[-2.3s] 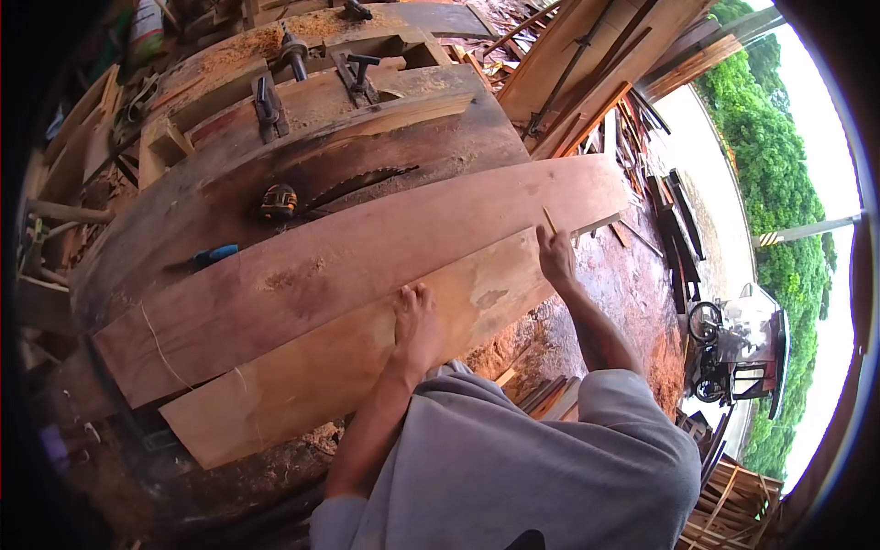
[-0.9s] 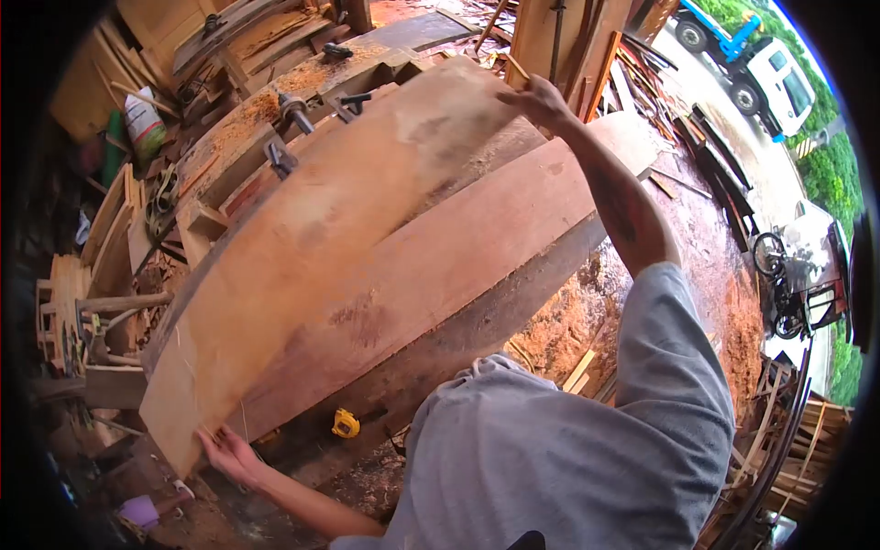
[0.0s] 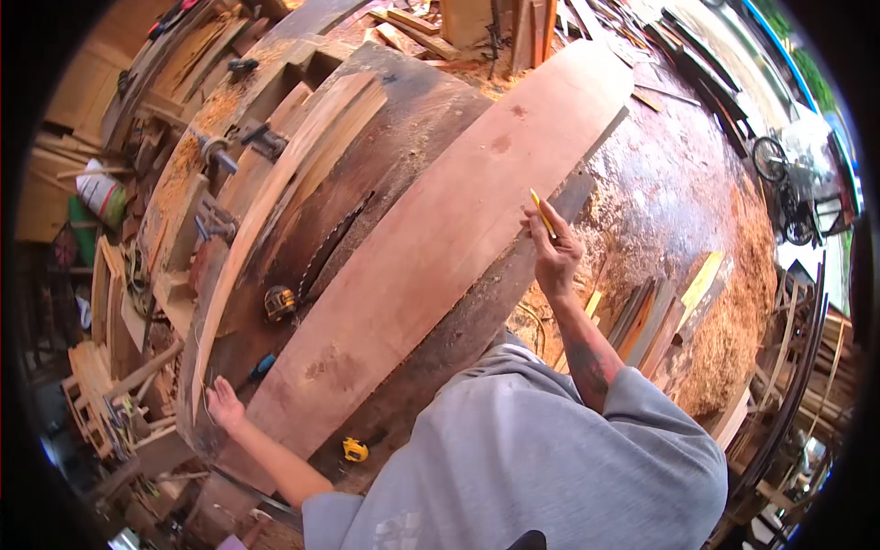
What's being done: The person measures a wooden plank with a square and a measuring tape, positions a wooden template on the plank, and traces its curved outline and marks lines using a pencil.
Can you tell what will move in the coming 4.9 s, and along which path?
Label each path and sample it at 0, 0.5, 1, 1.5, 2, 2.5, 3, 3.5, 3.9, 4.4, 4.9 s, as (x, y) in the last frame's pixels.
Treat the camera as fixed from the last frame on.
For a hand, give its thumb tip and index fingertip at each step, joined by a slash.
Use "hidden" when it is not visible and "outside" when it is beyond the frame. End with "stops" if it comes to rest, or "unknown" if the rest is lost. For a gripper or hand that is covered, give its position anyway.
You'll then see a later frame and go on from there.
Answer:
yellow pencil: (543, 216) (521, 194) (512, 187) (506, 184) (501, 182) (501, 189) (499, 182) stops
left hand: (207, 391)/(210, 384) (333, 327)/(321, 318) (335, 326)/(325, 316) stops
right hand: (537, 218)/(540, 201) (515, 193)/(521, 191) (506, 183)/(511, 183) (502, 181)/(508, 180) (496, 179)/(502, 179) stops

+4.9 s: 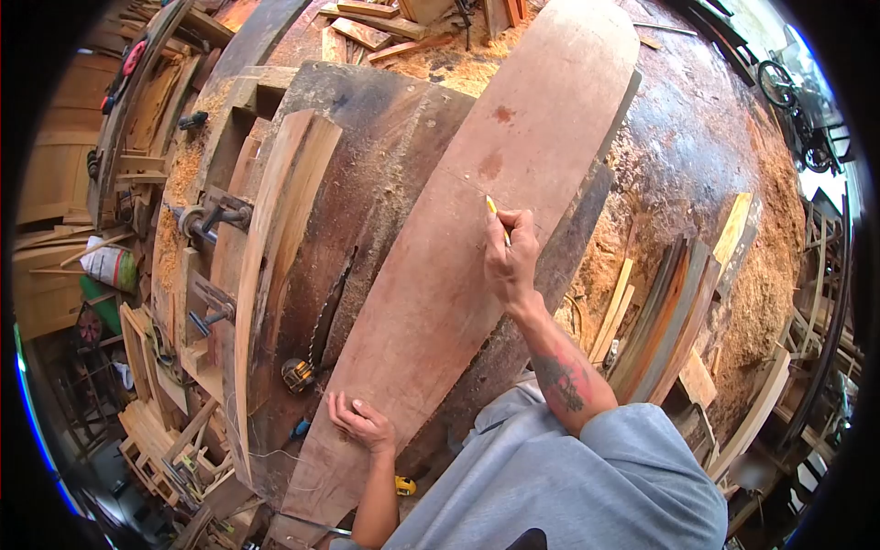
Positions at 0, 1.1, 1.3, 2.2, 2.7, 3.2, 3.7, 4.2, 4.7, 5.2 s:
yellow pencil: (496, 219) (521, 243) (527, 245) (518, 237) (503, 228) (495, 226) (490, 222) (513, 231) (529, 242) (490, 227)
right hand: (491, 217)/(498, 221) (513, 240)/(523, 234) (522, 240)/(527, 241) (512, 229)/(515, 230) (500, 223)/(504, 225) (491, 219)/(493, 223) (485, 218)/(487, 221) (509, 227)/(512, 229) (522, 239)/(524, 242) (486, 222)/(491, 224)

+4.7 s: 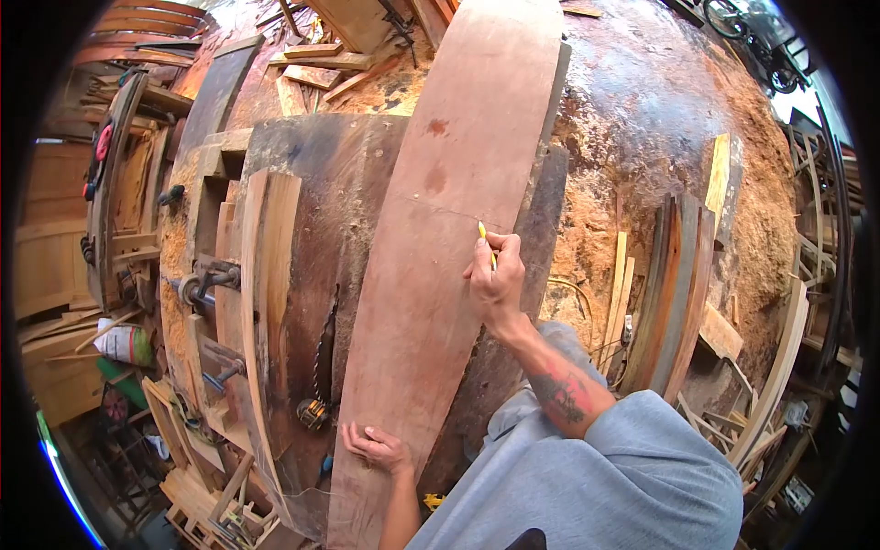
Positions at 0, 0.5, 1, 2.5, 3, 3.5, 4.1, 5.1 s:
yellow pencil: (487, 243) (447, 238) (435, 243) (439, 221) (482, 186) (500, 176) (486, 226) (425, 251)
left hand: (367, 429)/(353, 425) (367, 428)/(353, 424) (367, 427)/(352, 423) (364, 429)/(348, 424) (364, 432)/(348, 428) (420, 518)/(418, 523) (385, 497)/(378, 505) (364, 474)/(355, 477)
right hand: (478, 242)/(483, 245) (440, 235)/(447, 235) (432, 237)/(438, 240) (438, 224)/(441, 221) (479, 185)/(481, 181) (497, 177)/(494, 174) (484, 234)/(487, 224) (425, 249)/(426, 241)

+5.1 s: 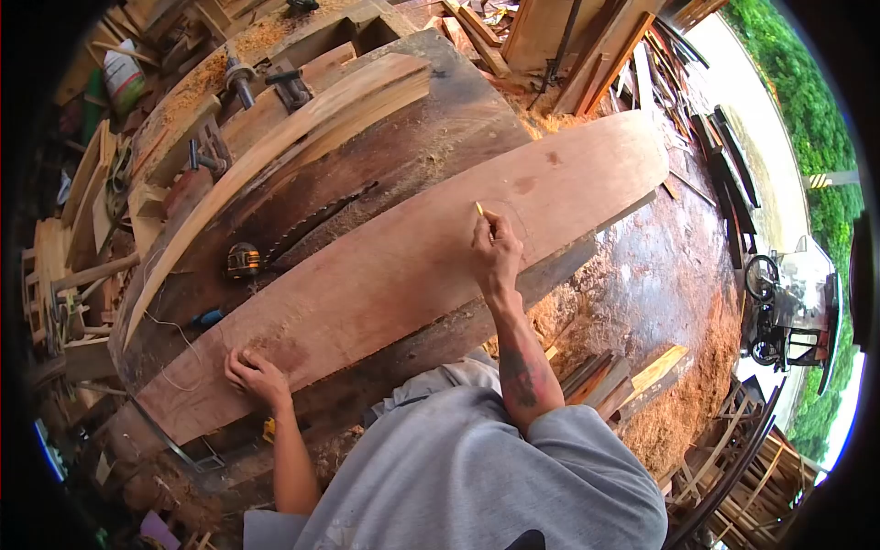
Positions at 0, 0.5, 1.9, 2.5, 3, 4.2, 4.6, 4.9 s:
yellow pencil: (484, 219) (483, 220) (489, 212) (471, 237) (472, 237) (468, 247) (476, 225) (492, 215)
right hand: (488, 217)/(488, 214) (490, 220)/(492, 213) (493, 217)/(489, 212) (481, 235)/(478, 232) (479, 239)/(475, 234) (474, 253)/(471, 247) (481, 229)/(478, 224) (496, 217)/(493, 210)

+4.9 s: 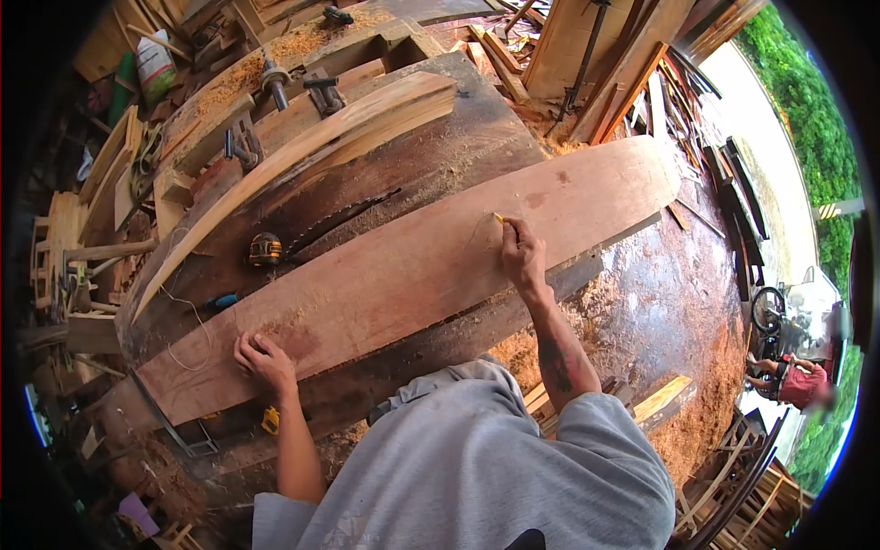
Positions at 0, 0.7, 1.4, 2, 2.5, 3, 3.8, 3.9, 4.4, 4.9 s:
yellow pencil: (505, 223) (534, 233) (508, 222) (491, 231) (475, 263) (499, 292) (492, 242) (488, 251) (471, 272) (480, 263)
right hand: (508, 224)/(506, 219) (539, 235)/(537, 231) (509, 227)/(508, 220) (498, 242)/(494, 235) (483, 270)/(480, 263) (495, 303)/(493, 286) (489, 243)/(486, 236) (483, 253)/(481, 245) (473, 271)/(470, 261) (475, 267)/(473, 257)

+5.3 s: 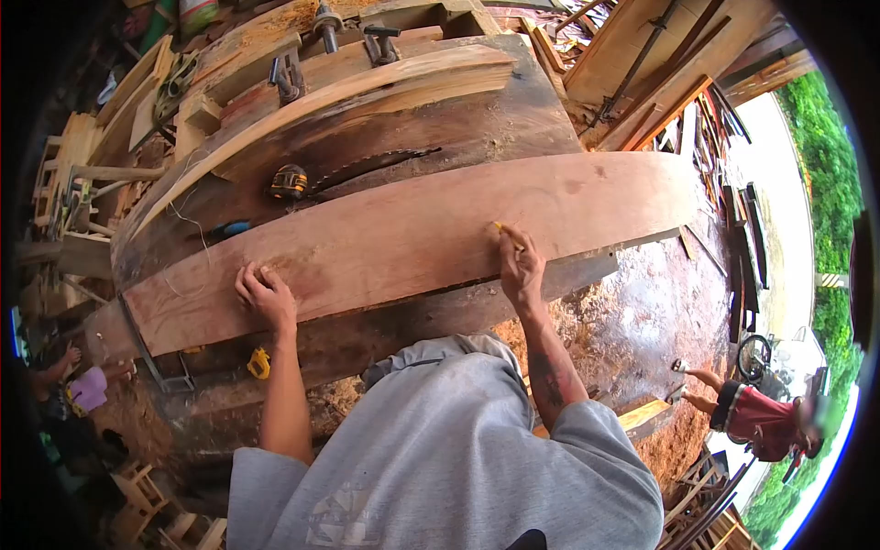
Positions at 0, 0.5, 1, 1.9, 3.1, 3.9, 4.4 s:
yellow pencil: (507, 235) (488, 245) (589, 273) (514, 260) (344, 403) (373, 372) (485, 347)
left hand: (265, 268)/(252, 263) (265, 268)/(253, 264) (265, 270)/(252, 265) (334, 349)/(305, 321) (172, 345)/(178, 344) (193, 268)/(180, 248) (203, 287)/(191, 276)
right hand: (501, 239)/(500, 230) (489, 249)/(488, 236) (584, 276)/(589, 265) (507, 269)/(508, 252) (335, 390)/(344, 377) (365, 368)/(370, 353) (475, 336)/(487, 327)

